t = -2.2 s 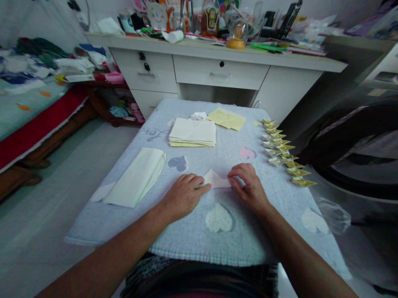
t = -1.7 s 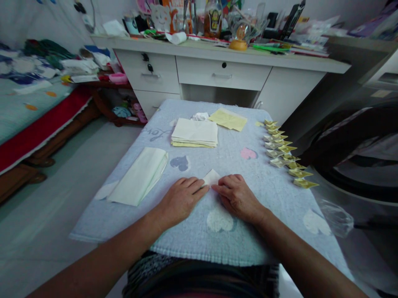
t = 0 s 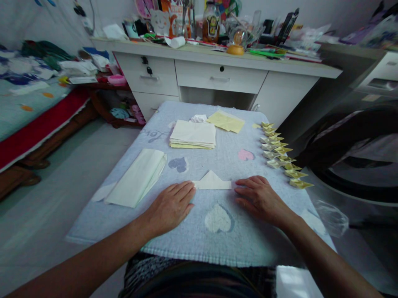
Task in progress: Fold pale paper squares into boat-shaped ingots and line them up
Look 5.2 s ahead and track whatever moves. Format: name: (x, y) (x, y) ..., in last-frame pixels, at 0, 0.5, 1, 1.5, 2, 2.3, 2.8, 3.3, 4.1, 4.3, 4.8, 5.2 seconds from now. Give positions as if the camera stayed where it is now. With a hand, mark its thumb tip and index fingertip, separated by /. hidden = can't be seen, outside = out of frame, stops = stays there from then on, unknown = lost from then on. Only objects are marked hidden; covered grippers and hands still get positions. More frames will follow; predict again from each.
pale folded paper square: (212, 181) (206, 181) (207, 178) (214, 169) (217, 178) (218, 176) (218, 177) (221, 173) (220, 175) (219, 177) (214, 177) (218, 177)
left hand: (191, 203)/(197, 192) (188, 202)/(194, 191) (200, 187)/(204, 171) (213, 169)/(204, 157) (212, 172)/(205, 162) (222, 185)/(218, 176) (220, 184)/(216, 174) (219, 187)/(218, 171) (216, 185)/(216, 163) (215, 183)/(218, 165) (214, 178)/(216, 164) (212, 181)/(215, 163)
right hand: (238, 199)/(235, 195) (213, 191)/(210, 183) (217, 186)/(213, 186) (224, 172)/(222, 174) (218, 175)/(221, 180) (219, 173)/(224, 177) (220, 175)/(223, 178) (219, 178)/(221, 176) (220, 180)/(222, 177) (221, 180)/(220, 176) (223, 182)/(218, 173) (224, 181)/(220, 174)

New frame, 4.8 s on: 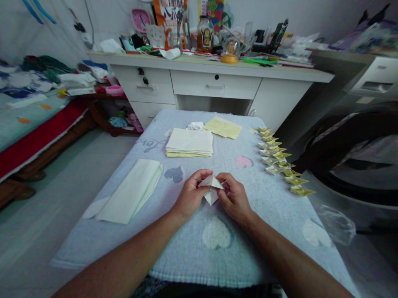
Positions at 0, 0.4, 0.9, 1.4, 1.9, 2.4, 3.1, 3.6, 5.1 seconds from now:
pale folded paper square: (211, 187) (215, 188) (217, 198) (220, 199) (215, 192) (213, 193) (211, 193) (208, 193) (214, 183)
left hand: (212, 189)/(213, 174) (210, 192)/(212, 172) (212, 179)/(215, 184) (214, 182)/(216, 186) (209, 179)/(209, 186) (208, 180)/(206, 185) (210, 182)/(207, 183) (208, 179)/(205, 186) (209, 195)/(212, 192)
right hand: (221, 192)/(215, 183) (223, 191)/(218, 184) (214, 194)/(215, 188) (216, 192)/(219, 188) (220, 188)/(211, 188) (219, 186)/(214, 184) (216, 184)/(219, 191) (213, 188)/(216, 194) (213, 192)/(216, 173)

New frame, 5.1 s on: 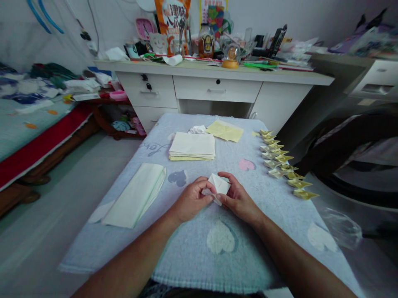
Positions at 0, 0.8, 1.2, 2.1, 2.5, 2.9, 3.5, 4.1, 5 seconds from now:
pale folded paper square: (218, 186) (218, 188) (218, 188) (214, 188) (213, 192) (215, 188) (214, 202) stops
left hand: (213, 198)/(215, 196) (213, 199)/(214, 200) (209, 200)/(214, 202) (212, 195)/(213, 186) (212, 190)/(212, 185) (213, 188)/(215, 187) (216, 191)/(214, 192) stops
right hand: (217, 196)/(219, 176) (218, 197)/(219, 176) (217, 197)/(219, 175) (218, 194)/(218, 175) (221, 198)/(214, 183) (220, 191)/(218, 192) (214, 202)/(220, 194) (218, 192)/(220, 196) (218, 196)/(218, 198)

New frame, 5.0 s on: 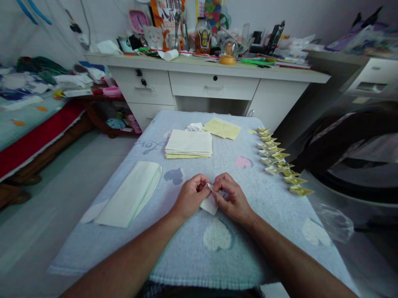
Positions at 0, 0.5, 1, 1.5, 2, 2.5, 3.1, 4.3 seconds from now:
pale folded paper square: (210, 201) (212, 199) (211, 197) (214, 202) (215, 204) (215, 198) (217, 191) (215, 185)
left hand: (211, 189)/(209, 188) (215, 189)/(211, 190) (211, 185)/(211, 190) (216, 192)/(212, 192) (216, 193)/(210, 196) (214, 190)/(208, 194) (213, 191)/(208, 183) (204, 188)/(205, 192)
right hand: (214, 193)/(214, 196) (216, 188)/(217, 191) (214, 188)/(219, 193) (216, 188)/(218, 193) (216, 187)/(219, 193) (216, 187)/(217, 193) (222, 184)/(221, 188) (220, 189)/(220, 190)

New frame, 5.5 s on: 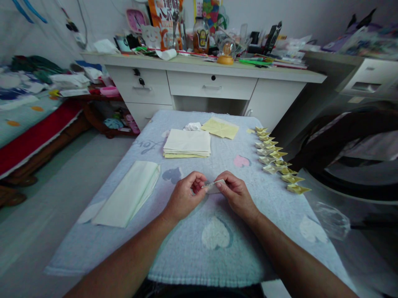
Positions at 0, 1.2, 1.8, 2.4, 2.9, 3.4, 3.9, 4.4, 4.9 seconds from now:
pale folded paper square: (214, 187) (214, 188) (214, 191) (209, 196) (203, 188) (207, 192) (209, 191) (211, 185) (205, 181)
left hand: (207, 189)/(206, 183) (206, 187)/(202, 191) (213, 191)/(209, 187) (210, 183)/(209, 186) (201, 176)/(199, 179) (205, 181)/(203, 181) (206, 185)/(205, 185) (204, 181)/(203, 181) (198, 175)/(194, 176)
right hand: (218, 183)/(216, 187) (219, 183)/(218, 185) (215, 186)/(217, 190) (212, 190)/(216, 196) (217, 186)/(220, 190) (218, 186)/(221, 193) (216, 185)/(218, 191) (216, 186)/(222, 194) (213, 190)/(216, 191)

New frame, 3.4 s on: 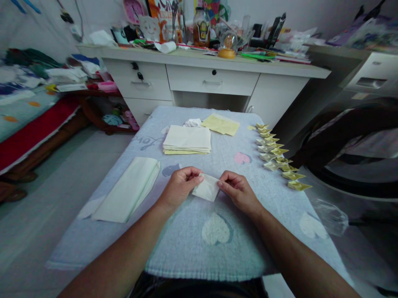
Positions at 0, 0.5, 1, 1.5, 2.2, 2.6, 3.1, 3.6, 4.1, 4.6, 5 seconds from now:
pale folded paper square: (207, 188) (209, 187) (212, 182) (205, 178) (212, 182) (210, 177) (216, 192) (213, 183) stops
left hand: (206, 178)/(203, 177) (207, 181)/(205, 181) (204, 177)/(203, 177) (198, 171)/(194, 172) (206, 176)/(203, 179) (201, 172)/(200, 174) (212, 204)/(214, 206) (210, 196)/(213, 198) (211, 199)/(212, 200) (211, 199)/(212, 200) (213, 198)/(215, 200)
right hand: (218, 182)/(222, 189) (217, 181)/(219, 187) (216, 183)/(222, 190) (214, 186)/(216, 187) (217, 180)/(220, 187) (219, 182)/(219, 184) (223, 179)/(222, 175) (218, 185)/(220, 173) (214, 176)/(222, 171) (209, 175)/(222, 168) (212, 170)/(222, 169)

